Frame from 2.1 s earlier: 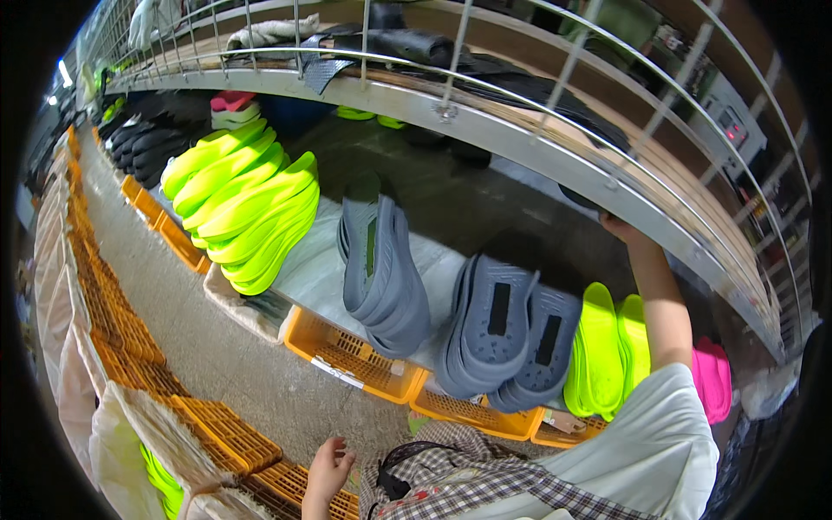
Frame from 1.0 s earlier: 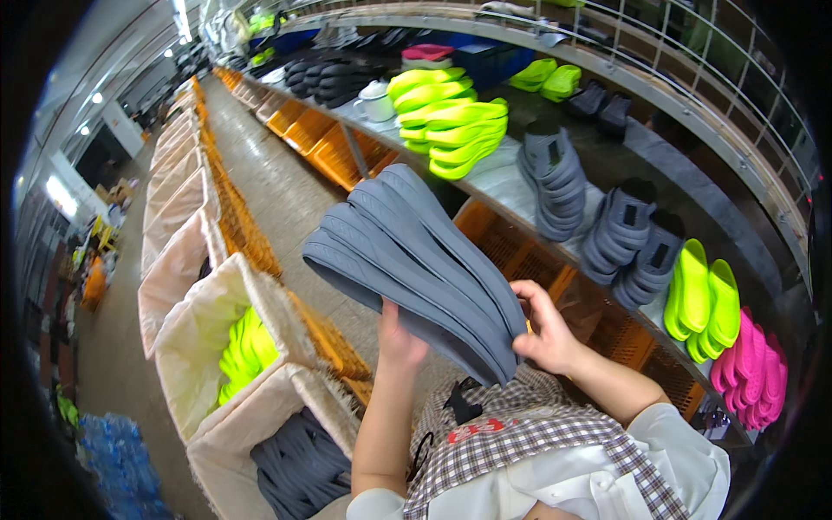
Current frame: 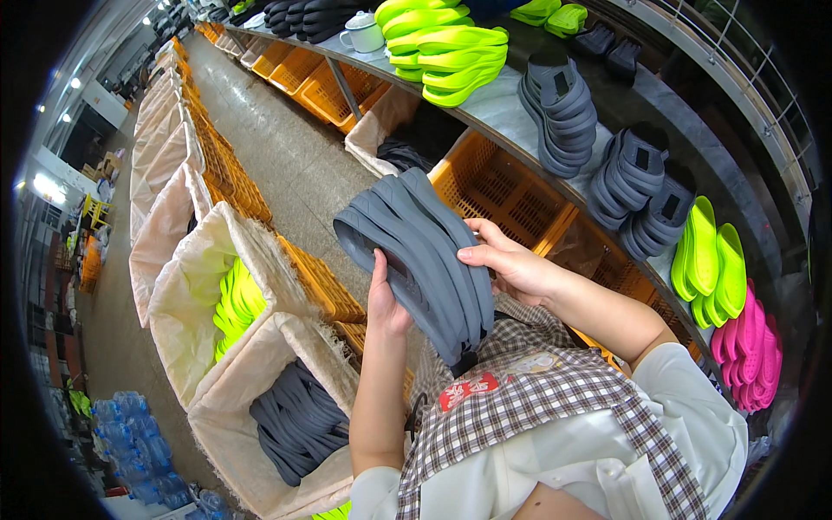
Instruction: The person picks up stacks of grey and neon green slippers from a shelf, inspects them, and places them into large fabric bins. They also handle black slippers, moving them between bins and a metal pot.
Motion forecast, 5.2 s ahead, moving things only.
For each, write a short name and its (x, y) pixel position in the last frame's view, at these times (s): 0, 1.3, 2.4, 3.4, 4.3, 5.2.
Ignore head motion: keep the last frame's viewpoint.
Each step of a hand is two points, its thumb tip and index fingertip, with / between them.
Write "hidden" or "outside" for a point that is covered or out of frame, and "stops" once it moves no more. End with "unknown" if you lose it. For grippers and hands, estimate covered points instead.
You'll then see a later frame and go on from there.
stack of grey slipper soles: (419, 264) (396, 232) (412, 255) (444, 263) (481, 244) (490, 244)
left hand: (374, 250)/(412, 237) (368, 259)/(389, 232) (390, 259)/(413, 241) (436, 258)/(459, 250) (384, 240)/(412, 221) (441, 272)/(416, 229)
right hand: (460, 249)/(455, 230) (460, 293)/(458, 221) (484, 253)/(462, 233) (509, 271)/(476, 247) (525, 228)/(474, 236) (539, 249)/(487, 243)

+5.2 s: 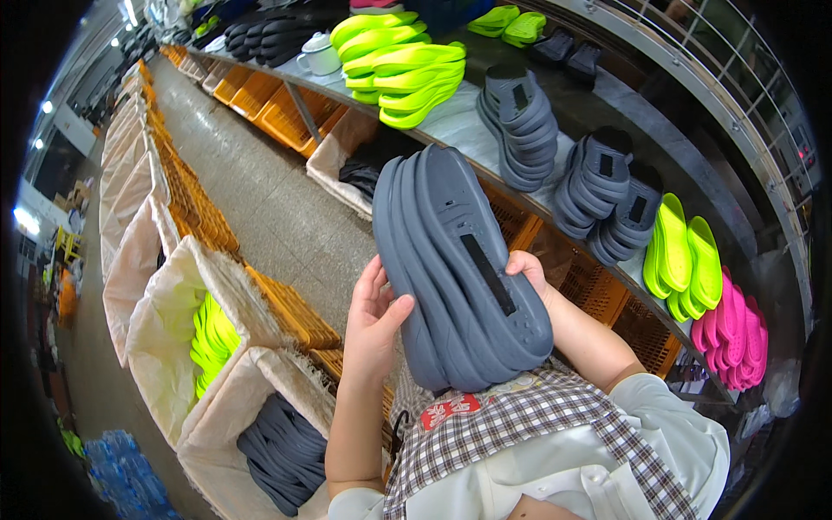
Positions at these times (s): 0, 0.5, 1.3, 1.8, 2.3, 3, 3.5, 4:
stack of grey slipper soles: (458, 266) (413, 269) (373, 289) (282, 412) (334, 429) (337, 427) (324, 440) hidden
left hand: (410, 300)/(381, 257) (403, 287)/(384, 257) (356, 309)/(378, 273) (282, 429)/(285, 413) (353, 434)/(327, 440) (341, 423)/(318, 431) (312, 431)/(302, 437) (265, 332)/(243, 326)
right hand: (507, 267)/(454, 265) (585, 177)/(610, 145) (484, 259)/(462, 221) (358, 357)/(331, 323) (416, 364)/(406, 356) (396, 386)/(386, 377) (392, 375)/(383, 366) (547, 81)/(566, 79)

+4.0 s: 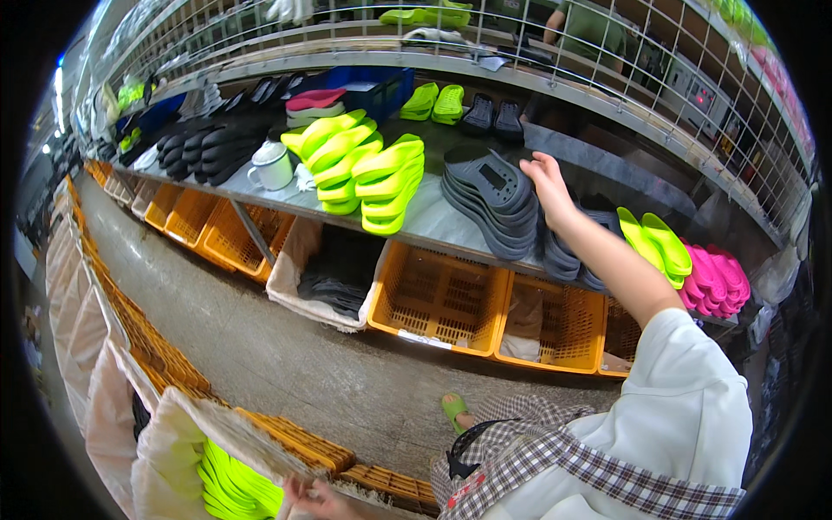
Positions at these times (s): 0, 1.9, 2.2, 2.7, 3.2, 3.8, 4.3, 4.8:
stack of grey slipper soles: (491, 199) (233, 342) (180, 339) (144, 307) (117, 266) (83, 258) (71, 235) (72, 217)
left hand: (316, 481)/(290, 483) (197, 352)/(187, 374) (124, 309)/(117, 295) (104, 299)/(110, 298) (89, 253)/(96, 255) (76, 245)/(81, 249) (70, 225)/(74, 223) (70, 209)/(71, 213)
right hand: (519, 166)/(527, 157) (205, 307)/(209, 334) (152, 305)/(165, 327) (112, 282)/(125, 299) (96, 246)/(100, 256) (106, 202)/(107, 204) (123, 210)/(124, 210) (73, 196)/(74, 200)

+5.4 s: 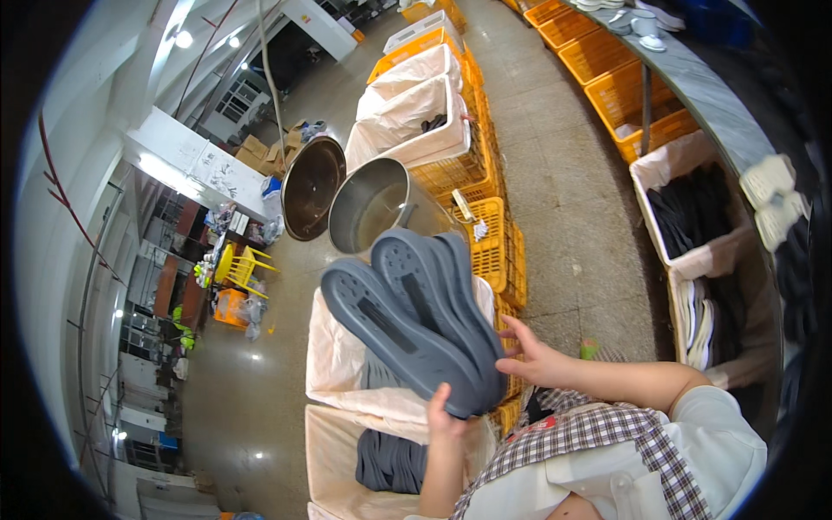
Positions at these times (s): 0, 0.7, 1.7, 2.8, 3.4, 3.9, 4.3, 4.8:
stack of grey slipper soles: (416, 318) (373, 207) (379, 217) (339, 188) (393, 101) (692, 222) (706, 511) hidden
left hand: (443, 383)/(442, 365) (365, 231)/(346, 219) (375, 246)/(365, 226) (327, 223)/(320, 203) (392, 123)/(399, 131) (669, 215)/(672, 232) (711, 485)/(692, 499) unknown
right hand: (498, 364)/(503, 320) (606, 281)/(612, 273) (585, 256)/(589, 251) (646, 310)/(651, 303) (643, 308)/(649, 305) (615, 415)/(621, 420) (537, 514)/(537, 518) outside

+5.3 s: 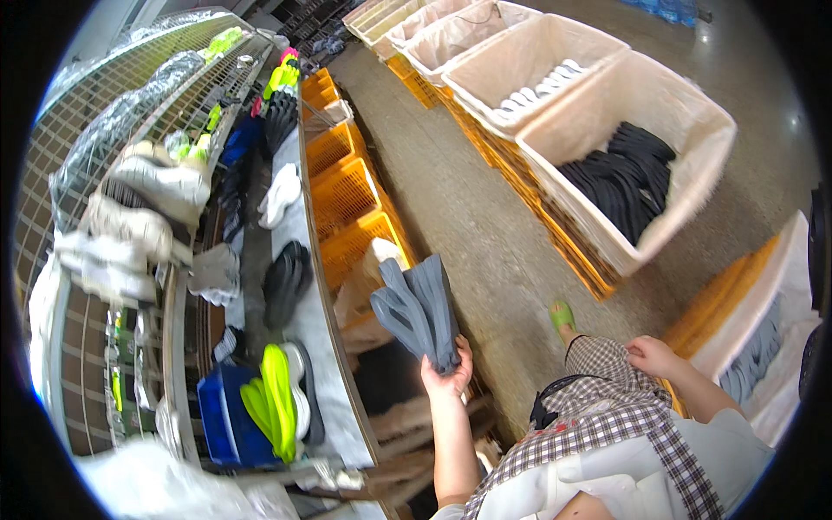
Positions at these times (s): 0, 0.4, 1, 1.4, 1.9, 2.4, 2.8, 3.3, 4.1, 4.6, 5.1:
stack of grey slipper soles: (417, 312) (358, 179) (338, 93) (328, 75) (320, 65) (314, 55) (311, 54) (308, 48) (366, 15) (397, 27) (393, 32)
left hand: (426, 348)/(449, 333) (370, 224)/(384, 213) (346, 117)/(356, 112) (336, 95)/(344, 94) (327, 81)/(333, 80) (319, 69)/(325, 68) (317, 65)/(322, 66) (312, 63)/(316, 64) (355, 21)/(359, 22) (393, 30)/(398, 27) (394, 40)/(402, 35)
right hand: (629, 359)/(629, 347) (484, 186)/(478, 182) (426, 103)/(429, 104) (380, 73)/(381, 73) (363, 65)/(365, 65) (350, 50)/(351, 50) (339, 50)/(341, 50) (334, 51)/(334, 53) (362, 39)/(364, 40) (367, 41)/(369, 41) (355, 47)/(356, 49)

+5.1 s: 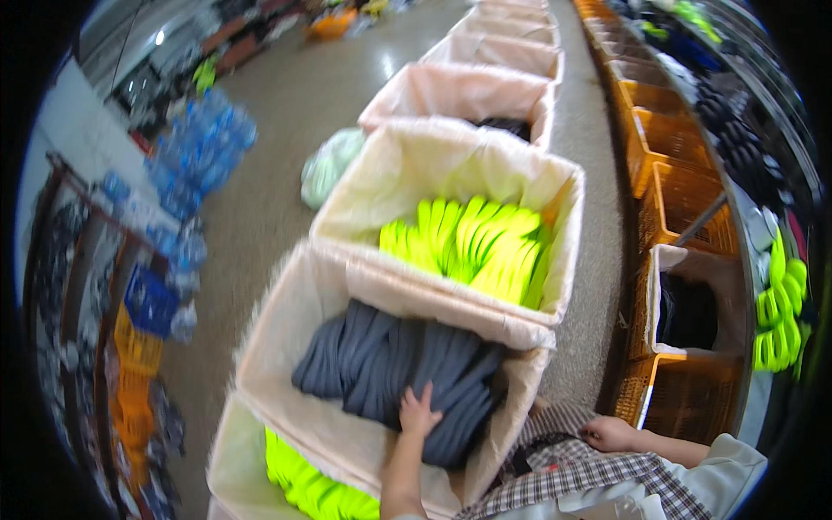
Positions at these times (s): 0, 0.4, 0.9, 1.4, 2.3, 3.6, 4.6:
stack of grey slipper soles: (449, 377) (450, 386) hidden hidden hidden (571, 435) (571, 435)
left hand: (442, 413)/(427, 382) (439, 402)/(409, 377) (460, 334)/(426, 321) (652, 408)/(663, 373) (617, 478)/(631, 457) (726, 462)/(736, 429) (734, 397)/(734, 398)
right hand: (585, 439)/(583, 434) (587, 457)/(584, 449) (653, 456)/(651, 447) unknown

